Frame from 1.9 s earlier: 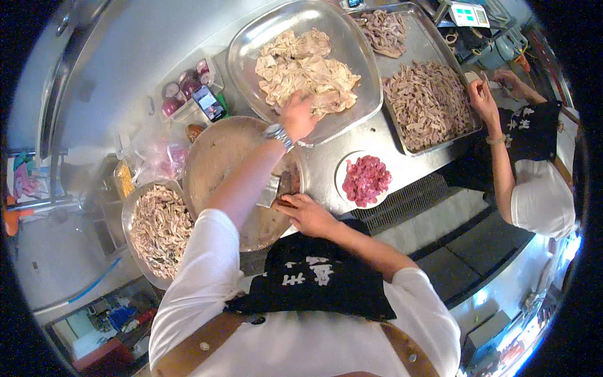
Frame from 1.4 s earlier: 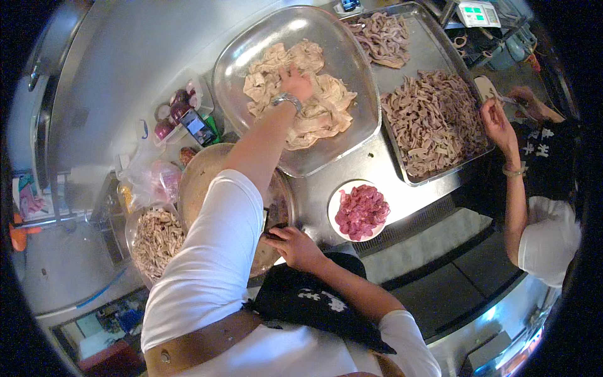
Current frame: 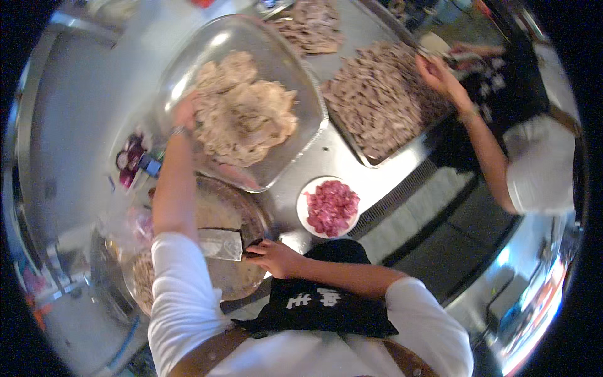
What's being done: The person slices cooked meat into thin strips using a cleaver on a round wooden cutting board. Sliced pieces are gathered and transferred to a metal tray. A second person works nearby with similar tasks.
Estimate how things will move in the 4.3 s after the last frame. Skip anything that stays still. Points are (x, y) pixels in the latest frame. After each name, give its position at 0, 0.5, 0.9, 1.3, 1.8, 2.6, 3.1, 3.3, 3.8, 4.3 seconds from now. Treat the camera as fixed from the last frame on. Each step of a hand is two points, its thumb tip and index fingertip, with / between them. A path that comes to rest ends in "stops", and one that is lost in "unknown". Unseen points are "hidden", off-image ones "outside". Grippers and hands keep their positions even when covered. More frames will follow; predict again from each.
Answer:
steel cleaver with wooden handle: (224, 245) (223, 242) (231, 233) (233, 234) (233, 228) (229, 235) (229, 235) (232, 231) (236, 226) (236, 221)
long piece of pale cooked tripe: (191, 108) (149, 149) (155, 231) (176, 256) (210, 250) (217, 251) (213, 257) (212, 257) (208, 241) (215, 259)
left hand: (197, 97)/(201, 94) (132, 128)/(139, 126) (154, 238)/(161, 231) (186, 260)/(181, 255) (221, 269)/(213, 255) (230, 261)/(212, 249) (220, 250)/(201, 245) (221, 248)/(200, 244) (208, 248)/(204, 244) (231, 254)/(231, 246)
right hand: (263, 267)/(245, 260) (262, 263)/(246, 257) (269, 250)/(246, 236) (269, 257)/(253, 237) (263, 249)/(255, 237) (151, 145)/(146, 134) (249, 259)/(246, 243) (268, 268)/(257, 247) (272, 254)/(256, 232) (272, 252)/(255, 230)

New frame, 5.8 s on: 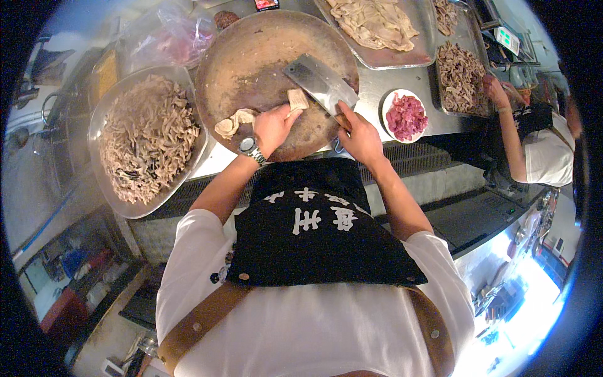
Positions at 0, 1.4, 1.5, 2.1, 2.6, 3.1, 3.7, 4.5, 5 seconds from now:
steel cleaver with wooden handle: (322, 86) (314, 69) (314, 69) (314, 69) (314, 68) (296, 126) (307, 130) (302, 131) (298, 130)
long piece of pale cooked tripe: (259, 115) (266, 136) (265, 133) (263, 126) (264, 124) (262, 127) stops
left hand: (298, 115)/(292, 113) (304, 153)/(306, 132) (289, 147)/(298, 130) (301, 148)/(298, 121) (303, 150)/(302, 124) (314, 158)/(299, 141) (309, 159)/(301, 135) (306, 159)/(301, 134) (303, 161)/(298, 140)
right hand: (341, 130)/(341, 103) (310, 116)/(315, 113) (310, 117)/(314, 113) (321, 105)/(325, 101) (335, 111)/(328, 78) (344, 156)/(330, 130) (360, 159)/(344, 132) (350, 156)/(336, 135) (348, 156)/(332, 134)

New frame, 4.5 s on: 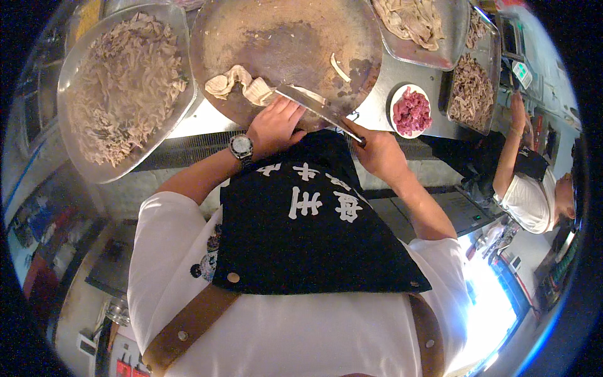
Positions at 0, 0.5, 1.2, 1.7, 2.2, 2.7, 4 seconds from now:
steel cleaver with wooden handle: (314, 107) (306, 104) (311, 114) (332, 84) (313, 114) (318, 110) (307, 115)
thin strip of cooked tripe: hidden (298, 83) (298, 83) (312, 65) (320, 55) stops
left hand: (302, 133)/(303, 106) (299, 135)/(297, 111) (294, 137)/(296, 111) (297, 133)/(304, 105) (296, 136)/(299, 109) (296, 136)/(299, 111) (286, 133)/(289, 112)
right hand: (354, 142)/(345, 117) (349, 140)/(337, 113) (357, 147)/(344, 122) (369, 123)/(360, 100) (363, 147)/(347, 119) (368, 141)/(351, 116) (351, 149)/(340, 124)

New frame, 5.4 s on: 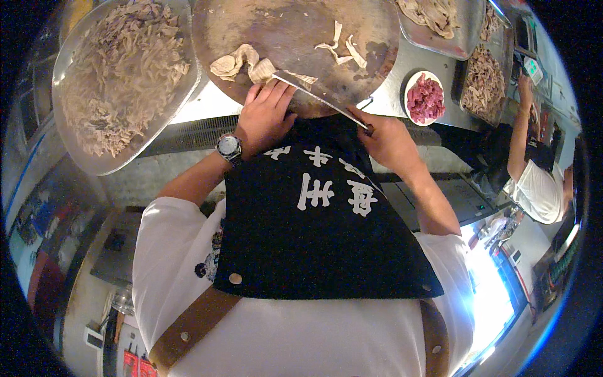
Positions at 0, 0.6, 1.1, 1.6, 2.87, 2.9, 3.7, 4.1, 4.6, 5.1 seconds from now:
steel cleaver with wooden handle: (317, 96) (292, 67) (306, 89) (283, 72) (293, 35) (292, 36) (322, 66) (306, 79) (303, 85) (306, 61)
left hand: (292, 114)/(292, 87) (289, 112)/(294, 88) (281, 110)/(289, 83) (281, 112)/(290, 85) (294, 78)/(299, 68) (293, 77)/(296, 67) (293, 101)/(294, 73) (301, 115)/(292, 78) (297, 113)/(291, 83) (293, 110)/(293, 80)
right hand: (361, 131)/(348, 105) (329, 110)/(329, 102) (342, 133)/(333, 107) (321, 117)/(315, 101) (317, 86)/(322, 59) (318, 87)/(321, 60) (350, 119)/(345, 98) (348, 121)/(340, 94) (347, 132)/(338, 100) (336, 108)/(329, 82)

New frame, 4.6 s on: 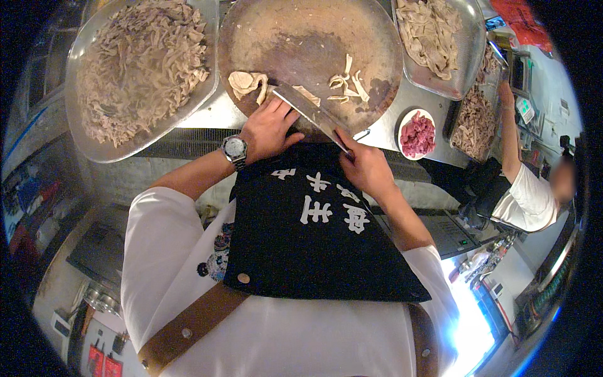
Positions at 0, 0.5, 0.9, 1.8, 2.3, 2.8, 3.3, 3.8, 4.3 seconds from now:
steel cleaver with wooden handle: (309, 111) (315, 89) (307, 112) (306, 110) (317, 87) (305, 111) (305, 104) (303, 111) (270, 92)
left hand: (299, 136)/(298, 108) (297, 133)/(300, 105) (295, 136)/(298, 108) (285, 138)/(291, 105) (280, 139)/(287, 106) (278, 140)/(289, 106) (277, 138)/(286, 105) stops
right hand: (344, 159)/(339, 129) (336, 135)/(333, 111) (340, 158)/(334, 130) (334, 157)/(327, 128) (327, 139)/(329, 118) (327, 160)/(325, 131) (328, 154)/(327, 132) (326, 160)/(323, 134) (303, 136)/(299, 110)

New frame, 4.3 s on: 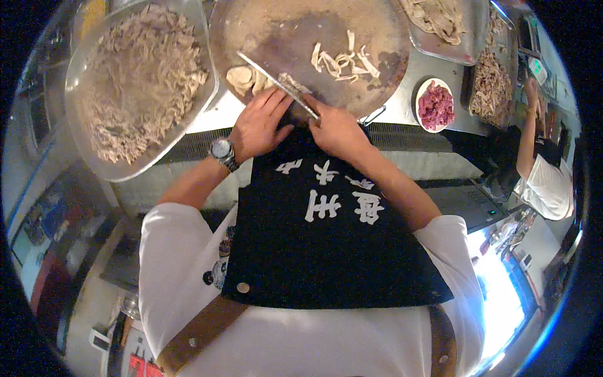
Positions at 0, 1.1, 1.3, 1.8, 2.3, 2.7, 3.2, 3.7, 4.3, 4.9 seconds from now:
steel cleaver with wooden handle: (274, 82) (327, 85) (326, 80) (326, 77) (332, 72) (321, 88) (331, 99) (337, 81) (323, 98) (322, 76)
long piece of pale cooked tripe: (255, 81) (256, 75) (268, 74) (269, 71) (275, 69) (270, 68) (269, 67) (274, 69) (265, 66) (271, 67)
left hand: (287, 128)/(290, 96) (266, 92)/(271, 85) (283, 91)/(289, 86) (288, 102)/(300, 87) (298, 106)/(313, 85) (305, 105)/(316, 89) (304, 103)/(314, 87) (293, 105)/(306, 88) (292, 98)/(303, 86) (289, 97)/(300, 86)
right hand: (316, 122)/(307, 96) (346, 124)/(339, 101) (348, 122)/(342, 97) (352, 125)/(346, 101) (353, 129)/(352, 108) (351, 135)/(348, 107) (352, 141)/(348, 114) (353, 136)/(352, 111) (345, 142)/(343, 114) (344, 133)/(344, 107)

